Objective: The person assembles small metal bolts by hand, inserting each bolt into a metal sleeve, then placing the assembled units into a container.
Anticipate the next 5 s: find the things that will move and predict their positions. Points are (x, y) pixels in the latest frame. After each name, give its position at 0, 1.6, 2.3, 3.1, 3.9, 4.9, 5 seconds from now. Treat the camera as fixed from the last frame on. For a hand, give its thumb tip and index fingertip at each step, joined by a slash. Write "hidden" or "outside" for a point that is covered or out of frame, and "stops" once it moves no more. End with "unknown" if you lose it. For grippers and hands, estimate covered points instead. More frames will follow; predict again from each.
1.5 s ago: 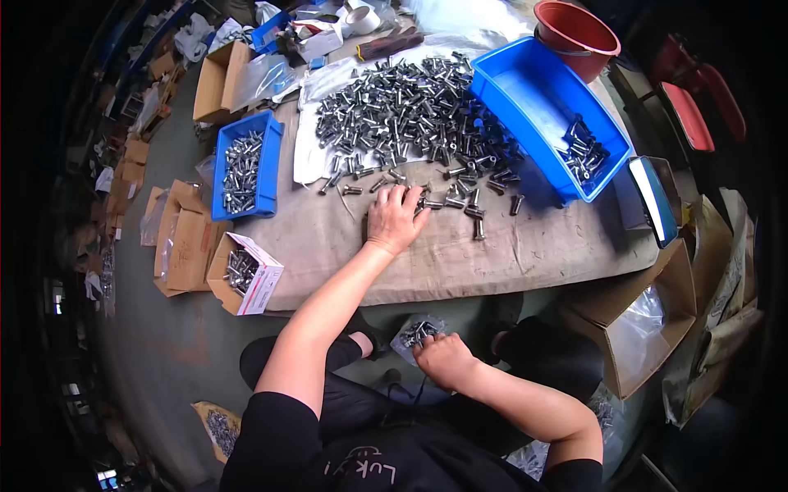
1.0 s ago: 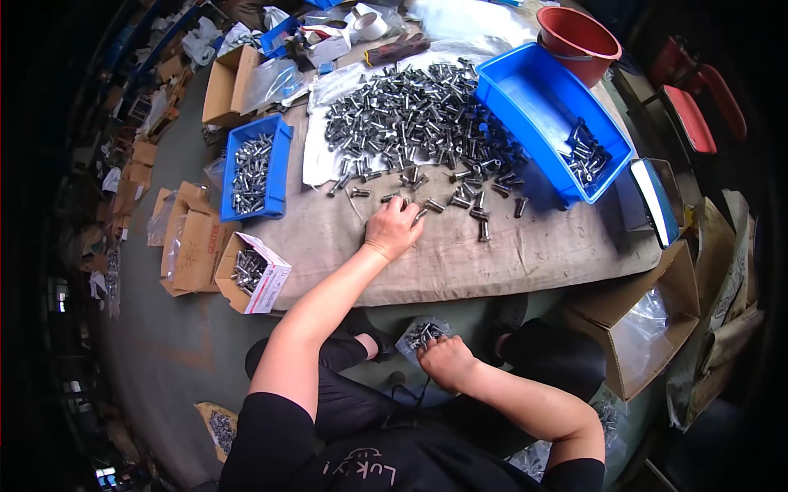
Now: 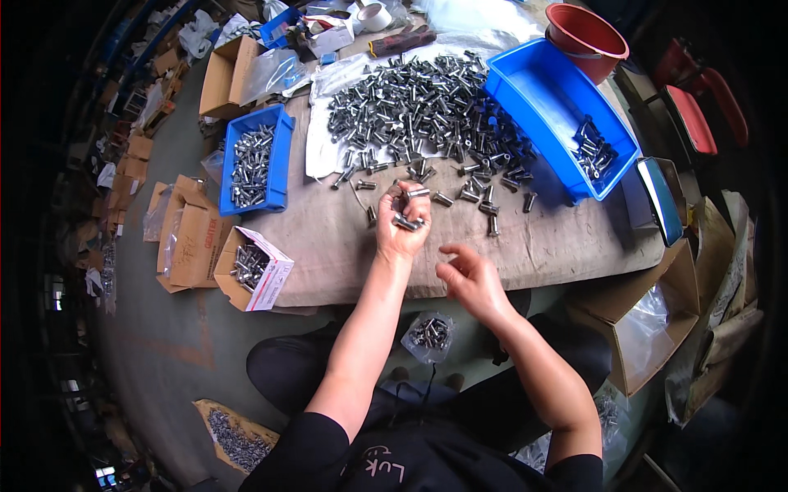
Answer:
handful of steel bolts: (408, 210) (374, 345) (375, 350) (379, 351) (377, 352) (383, 361) (377, 358)
left hand: (396, 186)/(397, 186) (384, 348)/(382, 336) (385, 351)/(376, 340) (364, 334)/(380, 323) (384, 354)/(371, 322) (361, 351)/(361, 308) (343, 330)/(358, 317)
right hand: (437, 270)/(442, 253) (397, 353)/(394, 328) (395, 354)/(391, 340) (393, 353)/(391, 344) (385, 358)/(385, 348) (392, 357)/(394, 345) (392, 360)/(392, 350)

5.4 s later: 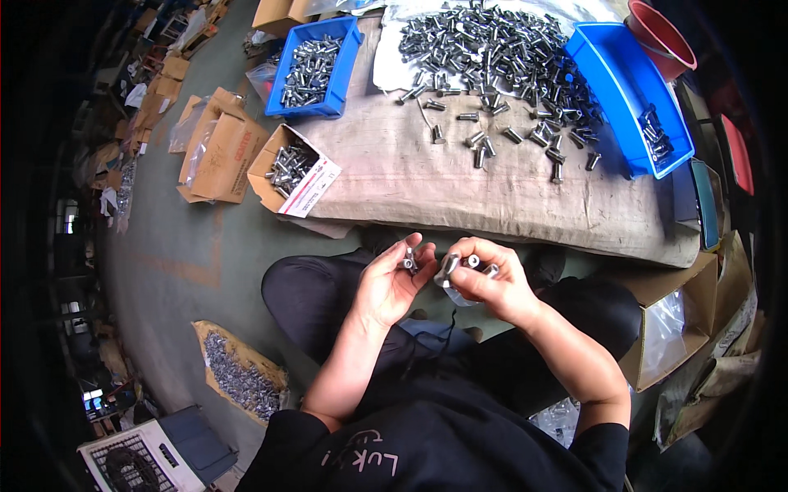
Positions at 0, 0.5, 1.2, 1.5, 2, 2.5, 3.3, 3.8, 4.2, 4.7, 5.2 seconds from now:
handful of steel bolts: (435, 264) (434, 264) (436, 271) (432, 278) (429, 267) (439, 280) (415, 286) (408, 276) (404, 274) (407, 276) (428, 284)
left hand: (399, 243)/(416, 238) (394, 239)/(420, 232) (422, 244)/(449, 238) (434, 243)/(471, 241) (416, 238)/(447, 240) (439, 257)/(456, 254) (418, 263)/(433, 257) (432, 276)/(427, 246) (425, 267)/(429, 249) (427, 274)/(430, 248) (437, 279)/(440, 236)
right hand: (454, 274)/(450, 266) (444, 281)/(454, 269) (437, 287)/(434, 264) (440, 297)/(428, 279) (445, 284)/(437, 262) (455, 268)/(458, 255) (461, 263)/(461, 243) (459, 267)/(454, 250) (457, 271)/(454, 252) (458, 269)/(454, 252) (445, 274)/(447, 268)

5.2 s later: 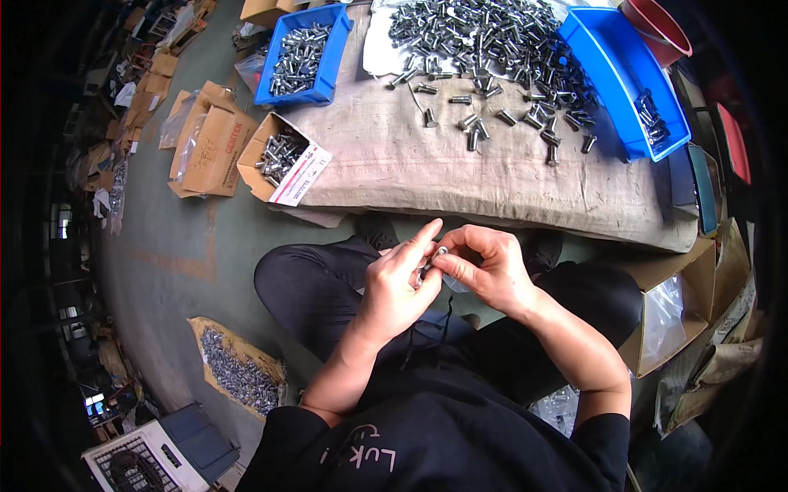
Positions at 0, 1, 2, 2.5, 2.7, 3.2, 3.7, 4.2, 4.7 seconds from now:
handful of steel bolts: (422, 269) (398, 262) (407, 276) (416, 264) (416, 263) (413, 268) (403, 261) (400, 259) (403, 255)
left hand: (431, 265)/(433, 220) (424, 257)/(423, 235) (412, 246)/(423, 219) (410, 233)/(424, 224) (410, 235)/(424, 224) (407, 236)/(423, 226) (423, 252)/(425, 231) (423, 254)/(422, 227) (419, 250)/(420, 224)
right hand: (439, 258)/(442, 253) (449, 256)/(443, 235) (477, 228)/(469, 232) (430, 286)/(431, 246) (435, 279)/(432, 243) (461, 241)/(449, 229) (452, 252)/(441, 231) stops

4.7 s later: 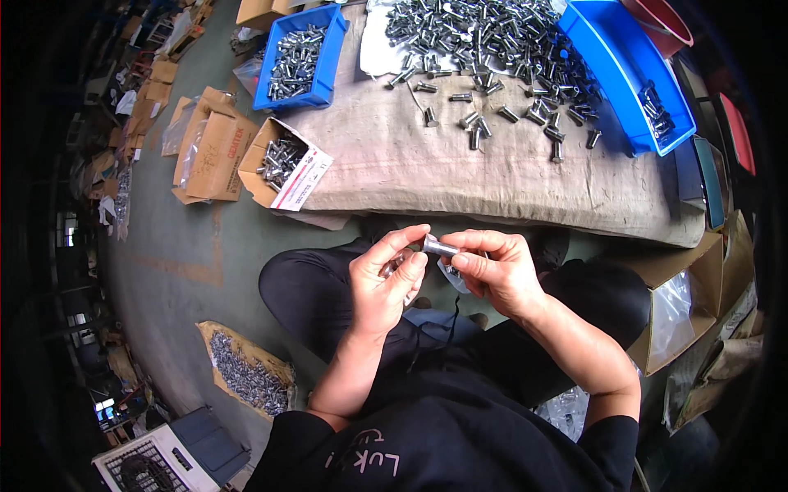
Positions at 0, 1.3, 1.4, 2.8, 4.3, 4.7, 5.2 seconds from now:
handful of steel bolts: (406, 260) (432, 253) (435, 253) (442, 249) stops

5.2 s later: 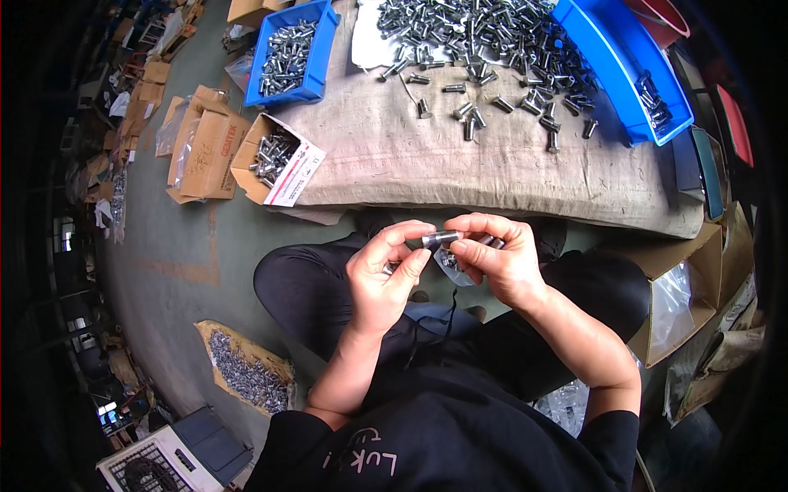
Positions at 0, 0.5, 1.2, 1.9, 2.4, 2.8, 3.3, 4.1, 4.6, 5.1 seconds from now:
handful of steel bolts: (441, 241) (444, 261) (455, 245) (455, 245) (457, 246) (464, 249) (452, 267) (466, 250) stops
left hand: (428, 249)/(426, 228) (396, 219)/(410, 196) (418, 242)/(424, 230) (423, 250)/(419, 231) (428, 257)/(421, 236) (419, 254)/(420, 227) (416, 233)/(422, 207) (424, 246)/(424, 224) (428, 248)/(424, 229) (428, 250)/(415, 212)
right hand: (454, 246)/(448, 225) (448, 253)/(443, 248) (450, 251)/(445, 233) (452, 251)/(447, 232) (452, 250)/(447, 232) (466, 235)/(455, 229) (437, 258)/(428, 250) (454, 242)/(444, 227) stops

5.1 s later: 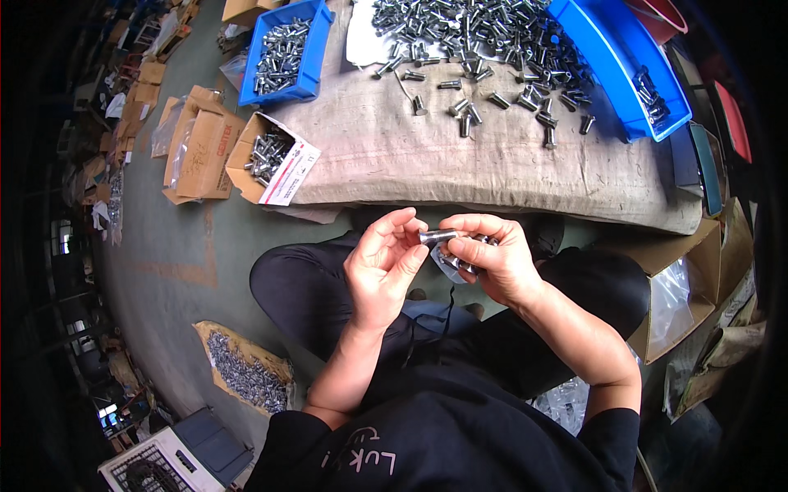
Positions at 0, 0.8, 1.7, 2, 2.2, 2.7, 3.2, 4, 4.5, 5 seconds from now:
handful of steel bolts: hidden hidden hidden hidden hidden hidden hidden (523, 112) (514, 113) (486, 95)
left hand: (424, 247)/(411, 209) (445, 259)/(425, 241) (429, 198)/(428, 185) (496, 115)/(469, 68) (531, 91)/(511, 41) (549, 97)/(549, 80) (557, 125)/(546, 101) (529, 136)/(534, 115) (523, 125)/(526, 113) (486, 68)/(495, 75)
right hand: (453, 243)/(444, 224) (461, 251)/(462, 252) (488, 269)/(490, 257) (487, 272)/(485, 266) (479, 275)/(477, 270) (472, 270)/(471, 264) (468, 271)/(467, 265) (467, 276)/(464, 270) stops

